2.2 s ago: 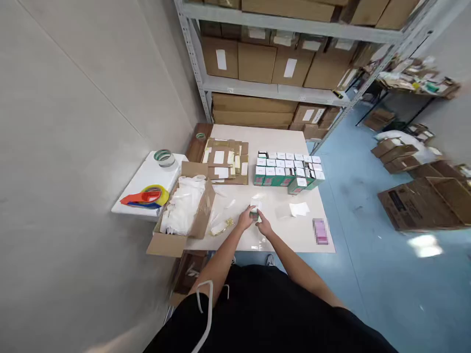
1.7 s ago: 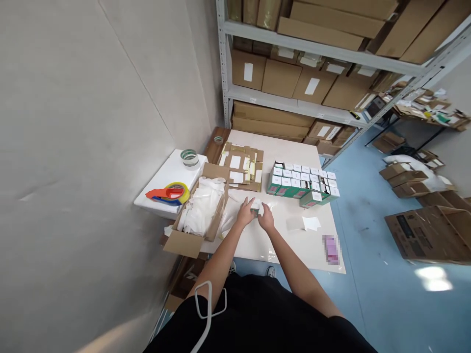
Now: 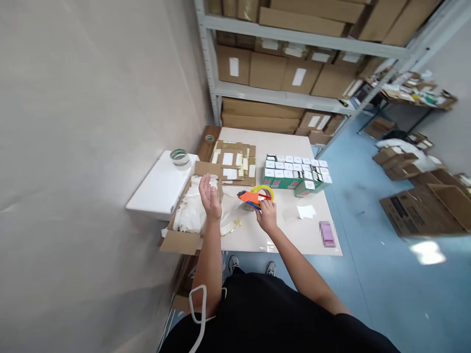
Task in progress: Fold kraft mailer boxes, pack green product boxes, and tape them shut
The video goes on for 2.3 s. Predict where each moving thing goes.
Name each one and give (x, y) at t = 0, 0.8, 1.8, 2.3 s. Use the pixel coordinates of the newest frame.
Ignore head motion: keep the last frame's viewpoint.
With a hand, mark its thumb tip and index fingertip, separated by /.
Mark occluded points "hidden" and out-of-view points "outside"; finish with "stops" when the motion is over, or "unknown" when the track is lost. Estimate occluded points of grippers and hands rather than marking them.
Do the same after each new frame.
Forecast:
orange and blue tape dispenser: (255, 197) (308, 235) stops
left hand: (213, 188)/(206, 175) (298, 197)/(290, 186) (299, 193)/(291, 185) (301, 189)/(294, 181)
right hand: (255, 207)/(255, 204) (304, 244)/(302, 238) (321, 211)/(322, 200) (309, 217)/(304, 207)

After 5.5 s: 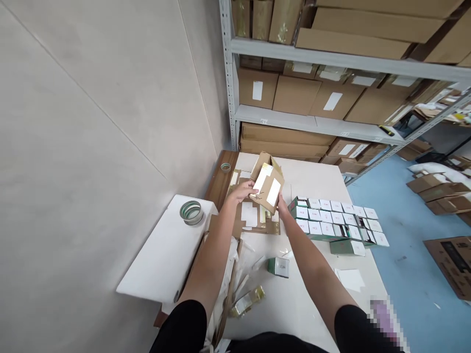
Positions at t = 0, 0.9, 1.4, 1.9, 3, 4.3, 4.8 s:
kraft mailer box: (266, 182) (355, 285) outside outside outside (331, 341) (334, 336)
left hand: (261, 192)/(256, 189) (298, 265)/(288, 248) (327, 313)/(325, 308) (320, 341)/(325, 330) (303, 319)/(300, 303) (293, 322)/(285, 304) (304, 321)/(290, 291)

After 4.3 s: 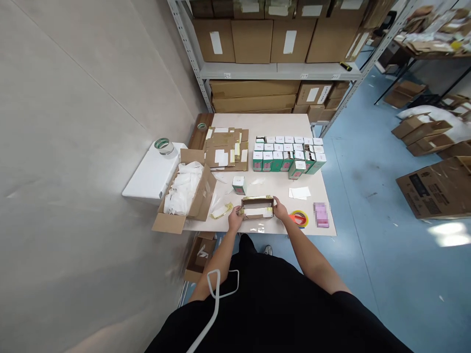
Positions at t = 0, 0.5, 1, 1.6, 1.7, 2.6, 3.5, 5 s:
orange and blue tape dispenser: (298, 219) (298, 219) (290, 217) (293, 218) (294, 217) (277, 208) (276, 208) (270, 206)
kraft mailer box: (257, 208) (258, 206) (263, 205) (261, 204) (262, 204) (268, 207) (272, 207) (268, 207)
left hand: (245, 214)/(241, 206) (252, 213)/(244, 199) (257, 216)/(248, 199) (253, 215)/(250, 201) (252, 215)/(251, 201) (260, 215)/(254, 194) (268, 208)/(270, 203) (255, 206)/(250, 204)
right hand: (274, 207)/(274, 198) (269, 208)/(272, 199) (296, 210)/(295, 202) (294, 225)/(292, 220) (295, 224)/(293, 220) (276, 219)/(275, 215) (276, 217)/(275, 214) (269, 207)/(274, 207)

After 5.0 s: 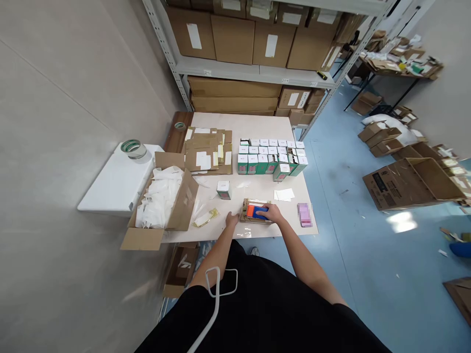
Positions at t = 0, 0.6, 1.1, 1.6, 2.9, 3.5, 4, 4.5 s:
orange and blue tape dispenser: (257, 211) (259, 211) (267, 212) (289, 213) stops
left hand: (242, 212)/(236, 210) (247, 222)/(251, 203) (249, 219)/(250, 204) (252, 216)/(249, 202) (250, 221)/(252, 202) (250, 220)/(252, 203) (251, 222)/(252, 203) (254, 218)/(251, 199)
right hand: (256, 213)/(261, 212) (257, 212)/(264, 209) (268, 214)/(275, 213) (289, 216)/(296, 215) (280, 212)/(283, 210) (281, 211)/(281, 209) (284, 214)/(287, 214) (273, 210)/(272, 212)

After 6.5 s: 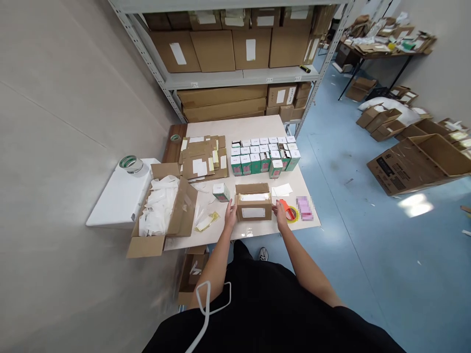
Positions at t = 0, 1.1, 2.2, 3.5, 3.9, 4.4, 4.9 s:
kraft mailer box: (253, 203) (254, 214) (207, 233) (212, 232) (236, 203) (251, 197) (250, 201)
piece of white packing wrap: hidden hidden hidden (186, 211) (235, 209) (254, 203) hidden
right hand: (277, 204)/(275, 200) (269, 211)/(268, 200) (204, 222)/(196, 213) (195, 213)/(188, 207) (243, 206)/(237, 199) (261, 192)/(258, 186) (230, 192)/(231, 188)

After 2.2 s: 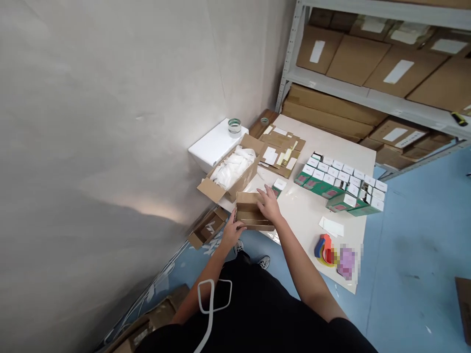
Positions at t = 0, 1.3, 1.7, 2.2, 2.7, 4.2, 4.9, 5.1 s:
green and white product box: (278, 187) (278, 187) (278, 187) (278, 187) (278, 187) (295, 199) (298, 214) (299, 216)
kraft mailer box: (252, 211) (253, 212) (289, 206) (303, 210) (300, 212) (293, 214) (301, 213) (304, 213)
piece of white packing wrap: hidden (251, 182) (288, 209) (307, 217) hidden hidden hidden hidden
left hand: (244, 227)/(245, 227) (245, 225)/(247, 224) (278, 219)/(278, 219) (289, 219)/(290, 215) (276, 200)/(279, 194) (287, 192)/(284, 188) (288, 210)/(288, 202) (291, 220)/(290, 211)
right hand: (258, 201)/(256, 190) (257, 189)/(254, 180) (296, 212)/(294, 203) (321, 213)/(320, 205) (289, 192)/(290, 189) (309, 205)/(316, 204) (325, 216)/(326, 210) (321, 217)/(322, 209)

